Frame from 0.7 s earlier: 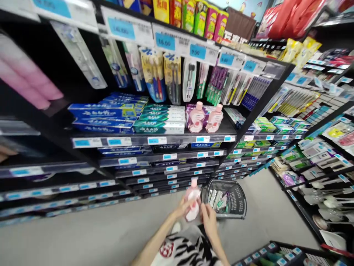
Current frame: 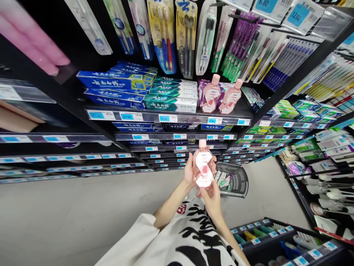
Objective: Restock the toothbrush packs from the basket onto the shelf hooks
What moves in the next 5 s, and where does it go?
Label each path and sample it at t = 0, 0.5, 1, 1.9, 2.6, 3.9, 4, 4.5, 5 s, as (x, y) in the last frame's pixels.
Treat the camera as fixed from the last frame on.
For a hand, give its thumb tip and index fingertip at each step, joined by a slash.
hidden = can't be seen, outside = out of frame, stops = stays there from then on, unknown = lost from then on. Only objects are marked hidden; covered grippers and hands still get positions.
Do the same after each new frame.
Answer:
pink mouthwash bottle: (203, 166) (214, 170) (216, 171) (214, 173) (214, 175) (217, 178) stops
left hand: (193, 151)/(211, 148) (218, 175)/(212, 154) (216, 175)/(210, 155) (215, 177)/(209, 157) (213, 179)/(209, 159) (216, 184)/(213, 163) (216, 183)/(213, 163) (217, 185)/(213, 164) (218, 186)/(214, 164)
right hand: (200, 187)/(203, 181) (221, 182)/(205, 189) (225, 181)/(207, 190) (223, 184)/(205, 191) (221, 186)/(202, 191) (222, 183)/(208, 181) stops

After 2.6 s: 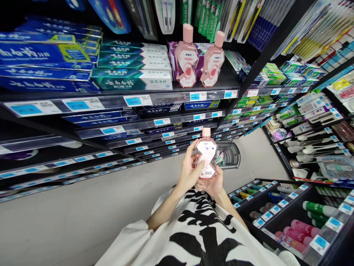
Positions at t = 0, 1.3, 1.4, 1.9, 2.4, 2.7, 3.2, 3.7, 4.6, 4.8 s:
left hand: (206, 159)/(198, 140) (209, 163)/(203, 144) stops
right hand: (215, 164)/(197, 173) (215, 161)/(201, 162) stops

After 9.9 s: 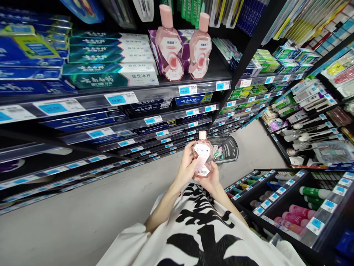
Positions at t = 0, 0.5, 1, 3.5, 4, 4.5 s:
pink mouthwash bottle: (202, 156) (203, 156) (203, 156) (223, 56) stops
left hand: (198, 161)/(196, 142) (203, 160)/(197, 143) (206, 162)/(197, 142) unknown

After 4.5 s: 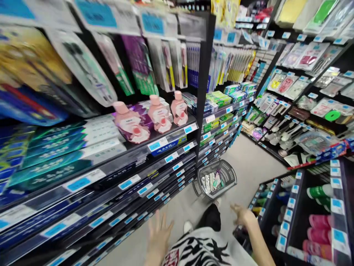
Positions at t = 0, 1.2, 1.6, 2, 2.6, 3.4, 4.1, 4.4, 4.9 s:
green and blue toothbrush pack: hidden hidden hidden hidden hidden (205, 182) (203, 182) (205, 179) (211, 176)
left hand: (175, 229)/(175, 219) (203, 198)/(200, 194) (209, 191)/(207, 189) (213, 182)/(214, 183) (204, 183)/(205, 182) (207, 187)/(207, 186) (205, 185)/(202, 183) (209, 182)/(207, 182) (216, 179)/(216, 181)
right hand: (227, 201)/(227, 196) (241, 200)/(239, 201) (240, 185)/(239, 185) (224, 181)/(223, 180) (207, 189)/(208, 187) (208, 192)/(208, 191) (207, 188)/(206, 187) (208, 187)/(207, 184) (214, 182)/(215, 181)

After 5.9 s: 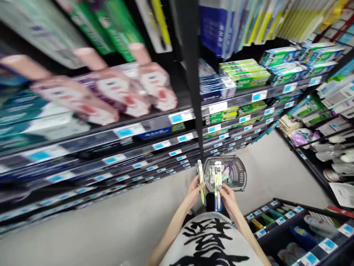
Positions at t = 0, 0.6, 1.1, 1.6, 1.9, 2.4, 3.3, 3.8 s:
green and blue toothbrush pack: (201, 183) (134, 243) (104, 261) outside outside outside (91, 223) (77, 220)
green and blue toothbrush pack: (218, 185) (144, 240) (138, 238) (116, 258) (111, 265) (112, 234) (88, 202) (41, 202)
left hand: (206, 183)/(204, 174) (138, 242)/(135, 223) outside/(111, 234) outside/(96, 246) outside outside/(27, 239) (86, 222)/(99, 207) (73, 208)/(82, 210)
right hand: (219, 188)/(218, 184) (139, 246)/(146, 234) (134, 245)/(141, 231) (112, 265)/(122, 249) outside/(118, 253) (105, 244)/(118, 230) (85, 198)/(72, 199) (28, 192)/(50, 182)

